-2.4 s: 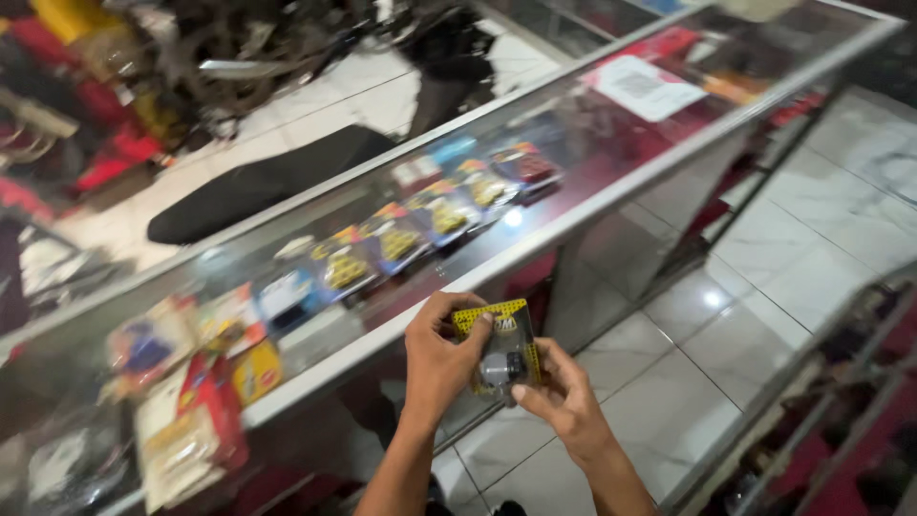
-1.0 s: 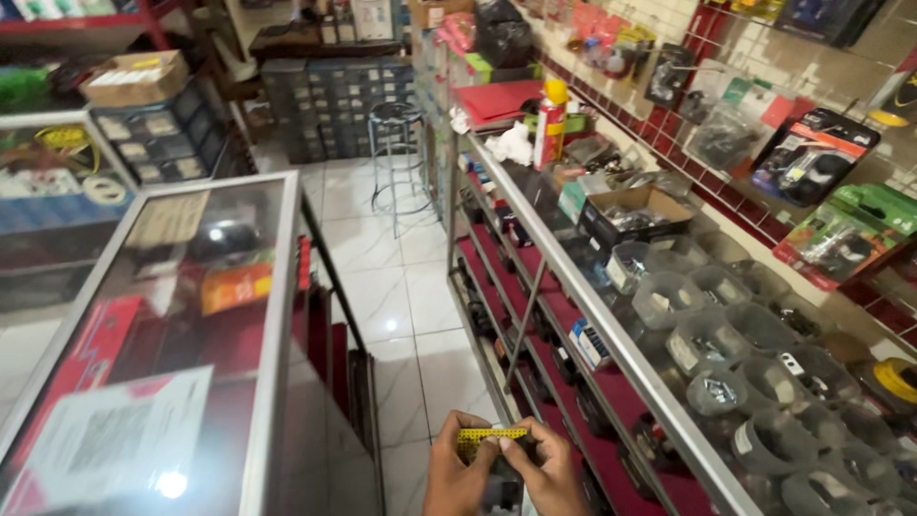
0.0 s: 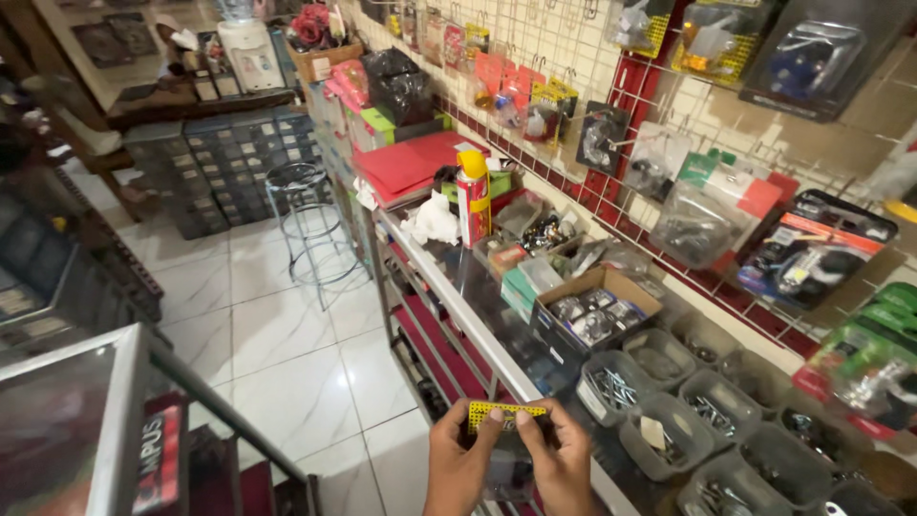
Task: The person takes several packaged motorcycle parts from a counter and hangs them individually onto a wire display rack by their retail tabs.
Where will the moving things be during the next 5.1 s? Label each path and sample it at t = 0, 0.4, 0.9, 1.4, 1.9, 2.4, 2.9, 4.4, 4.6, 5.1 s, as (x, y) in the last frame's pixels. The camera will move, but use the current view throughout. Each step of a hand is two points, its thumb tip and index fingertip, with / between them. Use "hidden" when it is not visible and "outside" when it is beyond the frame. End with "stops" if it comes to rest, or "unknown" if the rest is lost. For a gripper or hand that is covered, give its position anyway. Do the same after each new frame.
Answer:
yellow ANOM blister pack: (509, 446) (453, 335) (489, 156) (575, 4) outside (616, 3) outside hidden hidden hidden
left hand: (496, 411)/(495, 424) (455, 306)/(455, 309) (478, 120)/(478, 125) outside outside outside outside (502, 453)/(554, 474) outside outside
right hand: (522, 416)/(520, 420) (469, 311)/(472, 314) (514, 131)/(517, 135) outside outside outside (605, 12)/outside (499, 457)/(540, 499) outside outside

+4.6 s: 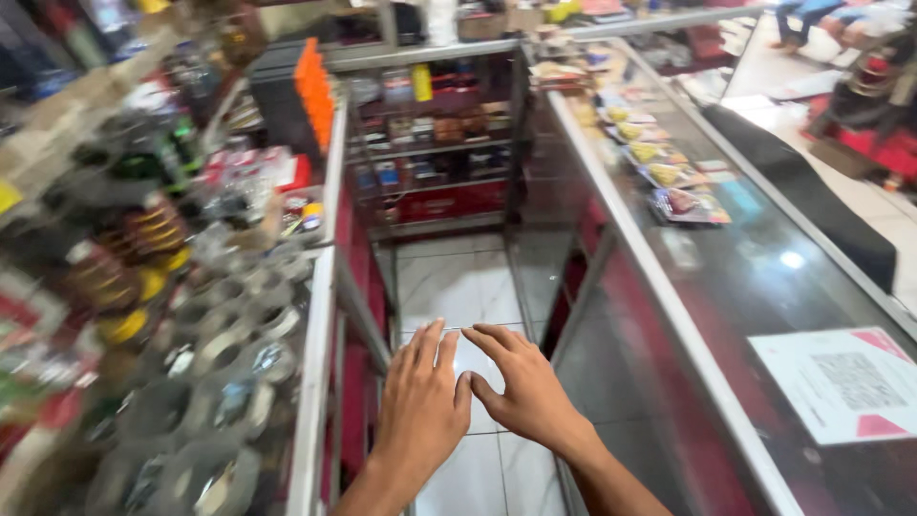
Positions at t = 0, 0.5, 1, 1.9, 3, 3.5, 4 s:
left hand: (465, 375)/(450, 332) (534, 301)/(527, 265) (514, 233)/(514, 202) (531, 174)/(538, 152) (529, 83)/(533, 68) (556, 45)/(565, 33) (612, 49)/(608, 34)
right hand: (469, 375)/(467, 326) (551, 311)/(561, 277) (518, 243)/(532, 214) (534, 179)/(548, 161) (536, 95)/(548, 84) (565, 64)/(578, 60) (591, 46)/(608, 48)

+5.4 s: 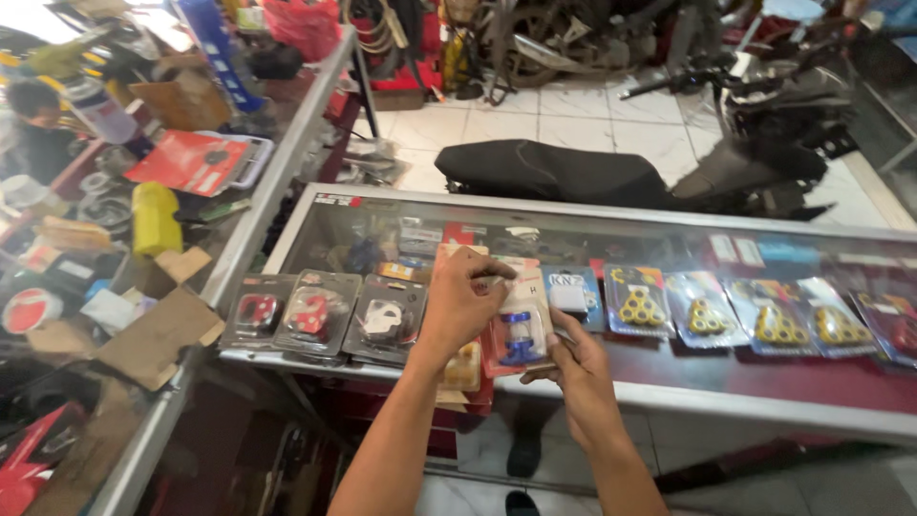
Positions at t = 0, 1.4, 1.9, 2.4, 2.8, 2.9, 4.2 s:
red-and-white pack with blue part: (517, 318) (700, 407) outside outside outside outside hidden
left hand: (508, 283)/(513, 268) (745, 355)/(739, 351) outside outside outside outside unknown
right hand: (550, 339)/(539, 310) (739, 434)/(716, 410) outside outside outside outside unknown

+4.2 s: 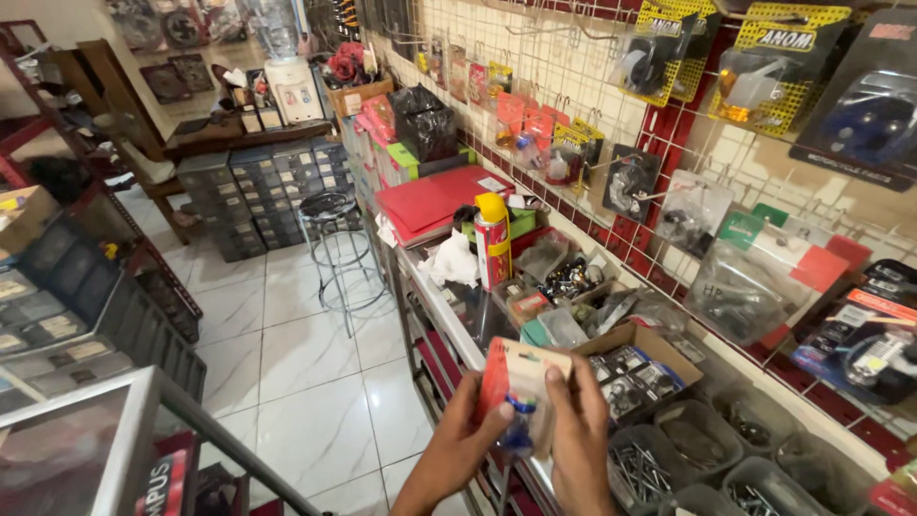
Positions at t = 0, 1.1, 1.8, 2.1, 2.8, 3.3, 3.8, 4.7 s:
red-and-white pack with blue part: (521, 397) (537, 59) (568, 35) (565, 60) (587, 60) (590, 60) (587, 64) (533, 56)
left hand: (508, 410)/(503, 388) (548, 23)/(556, 23) outside (587, 28)/(597, 26) (614, 33)/(600, 28) (607, 35)/(597, 30) (594, 42)/(589, 39) (433, 163)/(428, 137)
right hand: (558, 373)/(548, 358) (558, 25)/(557, 22) outside (580, 38)/(600, 5) (574, 105)/(595, 52) (594, 109)/(601, 52) (595, 114)/(599, 51) (449, 179)/(460, 150)

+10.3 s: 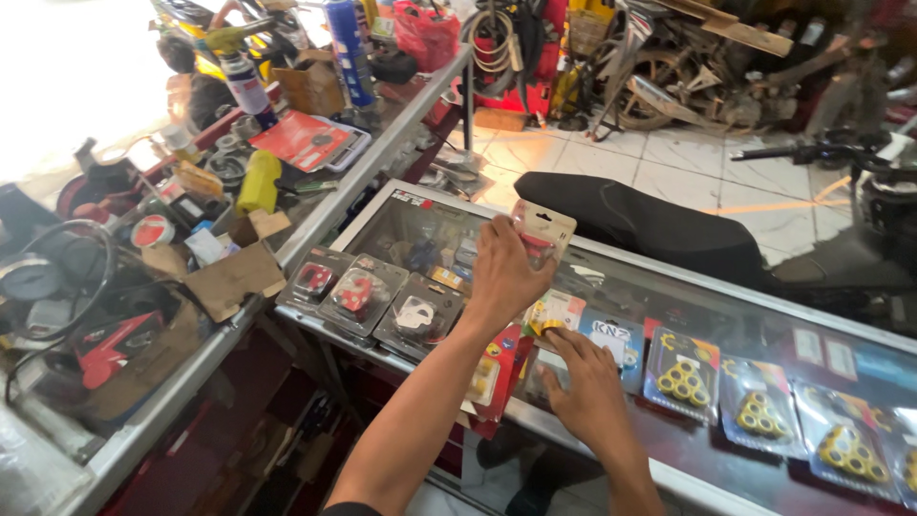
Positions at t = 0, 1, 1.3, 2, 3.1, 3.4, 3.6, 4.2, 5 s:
red-and-beige pack with red part: (539, 239) (682, 458) outside outside hidden hidden hidden hidden hidden
left hand: (554, 256)/(510, 229) (671, 438)/(669, 370) outside/(849, 469) outside unknown
right hand: (543, 373)/(551, 333) outside/(685, 491) outside outside unknown

